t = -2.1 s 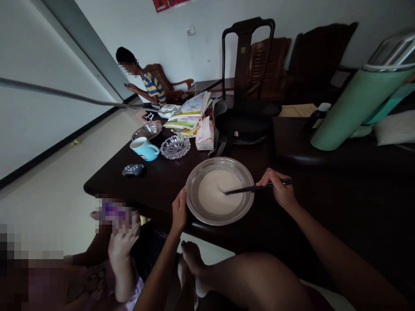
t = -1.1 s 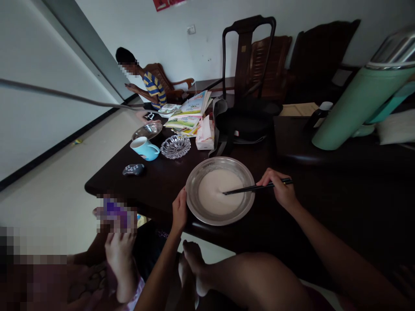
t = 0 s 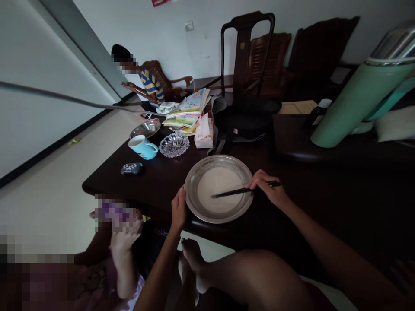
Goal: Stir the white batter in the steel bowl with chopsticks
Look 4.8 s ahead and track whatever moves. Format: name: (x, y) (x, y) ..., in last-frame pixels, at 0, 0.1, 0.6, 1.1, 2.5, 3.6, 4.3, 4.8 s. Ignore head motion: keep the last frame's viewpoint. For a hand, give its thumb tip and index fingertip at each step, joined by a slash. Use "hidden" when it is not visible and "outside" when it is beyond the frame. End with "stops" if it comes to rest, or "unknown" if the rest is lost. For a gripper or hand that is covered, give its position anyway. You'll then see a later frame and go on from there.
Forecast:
pair of black chopsticks: (247, 189) (249, 183) (257, 186) (248, 184) (253, 181) (258, 186) (254, 188) (254, 181)
right hand: (257, 178)/(252, 189) (257, 178)/(253, 187) (265, 172)/(259, 185) (256, 179)/(250, 186) (259, 175)/(252, 182) (265, 171)/(256, 181) (261, 173)/(253, 182) (261, 173)/(254, 181)

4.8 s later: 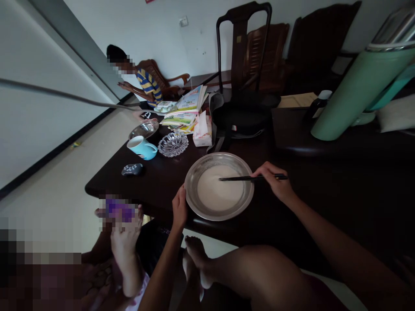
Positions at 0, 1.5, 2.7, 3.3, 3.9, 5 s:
pair of black chopsticks: (254, 178) (250, 186) (259, 180) (253, 179) (245, 184) (256, 179)
right hand: (261, 169)/(254, 177) (258, 172)/(252, 183) (267, 167)/(257, 180) (260, 171)/(253, 181) (255, 177)/(248, 185) (263, 169)/(255, 177)

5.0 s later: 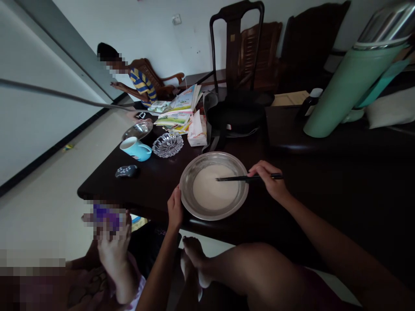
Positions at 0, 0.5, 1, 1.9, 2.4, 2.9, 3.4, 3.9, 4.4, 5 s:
pair of black chopsticks: (250, 178) (245, 185) (250, 179) (244, 179) (251, 183) (244, 179) (249, 183) (248, 177) (244, 184) (252, 184)

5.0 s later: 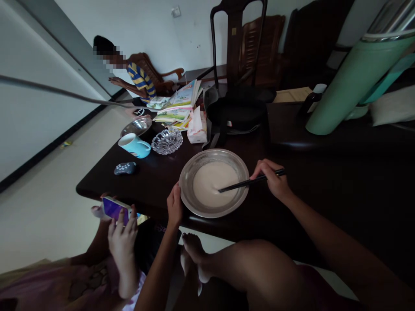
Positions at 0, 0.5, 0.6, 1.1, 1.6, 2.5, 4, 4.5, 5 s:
pair of black chopsticks: (252, 181) (243, 176) (255, 175) (242, 181) (256, 175) (245, 176) (254, 179) (242, 176) (255, 177)
right hand: (258, 164)/(251, 178) (250, 170)/(244, 178) (261, 162)/(252, 175) (251, 170)/(245, 180) (262, 161)/(253, 172) (253, 168)/(247, 177) (260, 161)/(253, 174) (248, 172)/(244, 179) (261, 161)/(253, 174)

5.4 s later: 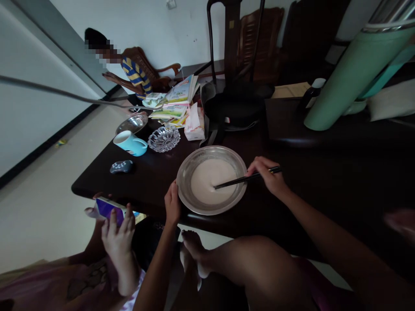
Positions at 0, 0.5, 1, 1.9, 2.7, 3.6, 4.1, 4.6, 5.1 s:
pair of black chopsticks: (248, 178) (244, 172) (253, 175) (250, 171) (250, 177) (254, 172) (239, 177) (254, 172) (240, 177)

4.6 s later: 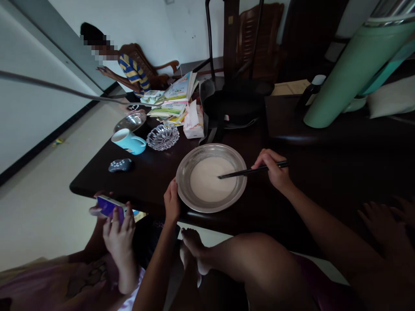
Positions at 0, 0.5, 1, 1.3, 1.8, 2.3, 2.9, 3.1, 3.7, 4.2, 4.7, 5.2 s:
pair of black chopsticks: (253, 170) (239, 174) (247, 168) (248, 168) (239, 173) (254, 170) (248, 168) (240, 178) (251, 173) (237, 175) (254, 169) (239, 174)
right hand: (260, 155)/(252, 168) (248, 162)/(244, 167) (249, 157)/(247, 161) (249, 157)/(249, 160) (245, 164)/(243, 169) (257, 153)/(251, 162) (250, 160)/(246, 166) (246, 165)/(242, 172) (254, 156)/(249, 168) (243, 168)/(241, 174) (257, 154)/(251, 165) (245, 166)/(243, 172)

